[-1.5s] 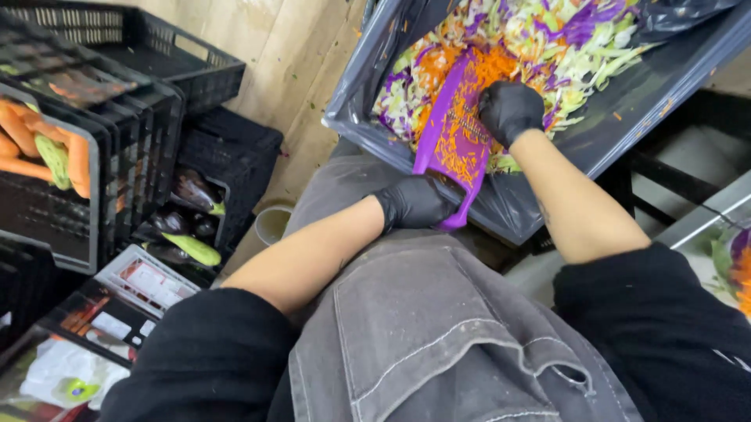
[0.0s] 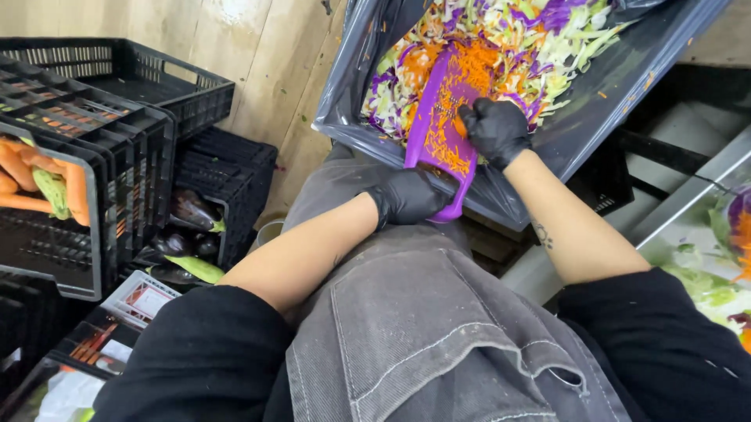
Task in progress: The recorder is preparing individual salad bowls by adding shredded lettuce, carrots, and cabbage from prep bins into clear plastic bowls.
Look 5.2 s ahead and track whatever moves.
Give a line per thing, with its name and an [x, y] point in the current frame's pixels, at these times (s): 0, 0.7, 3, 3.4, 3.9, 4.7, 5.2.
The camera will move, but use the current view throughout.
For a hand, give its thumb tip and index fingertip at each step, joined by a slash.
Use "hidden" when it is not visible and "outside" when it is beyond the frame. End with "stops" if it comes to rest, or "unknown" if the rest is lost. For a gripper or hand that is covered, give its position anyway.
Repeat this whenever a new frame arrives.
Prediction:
purple plastic grater: [446, 127] [443, 129] outside stops
carrot piece: [464, 123] [458, 147] hidden hidden hidden hidden hidden
plastic-lined bin of shredded vegetables: [510, 88] [510, 88] [510, 88] [489, 14] [489, 10] outside [584, 20]
left hand: [441, 205]/[443, 202] [438, 209]/[440, 207] outside outside outside [508, 211]/[541, 194] [430, 239]/[440, 223]
right hand: [469, 106]/[473, 115] [456, 134]/[458, 139] outside [602, 123]/[607, 119] [536, 165]/[535, 145] [516, 351]/[493, 285] [479, 275]/[465, 245]

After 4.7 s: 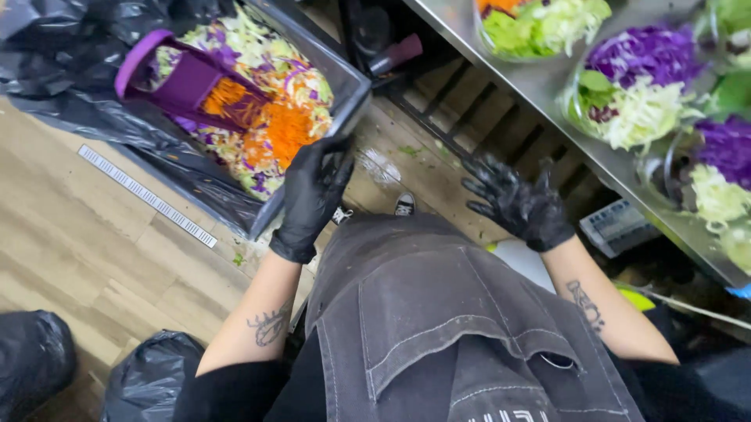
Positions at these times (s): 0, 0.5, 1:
plastic-lined bin of shredded vegetables: [217, 105] [245, 97] [245, 97]
left hand: [351, 161]/[341, 137] [429, 198]/[421, 184] [453, 187]/[448, 153]
right hand: [545, 159]/[477, 159] [466, 169]/[433, 173] [474, 152]/[431, 159]

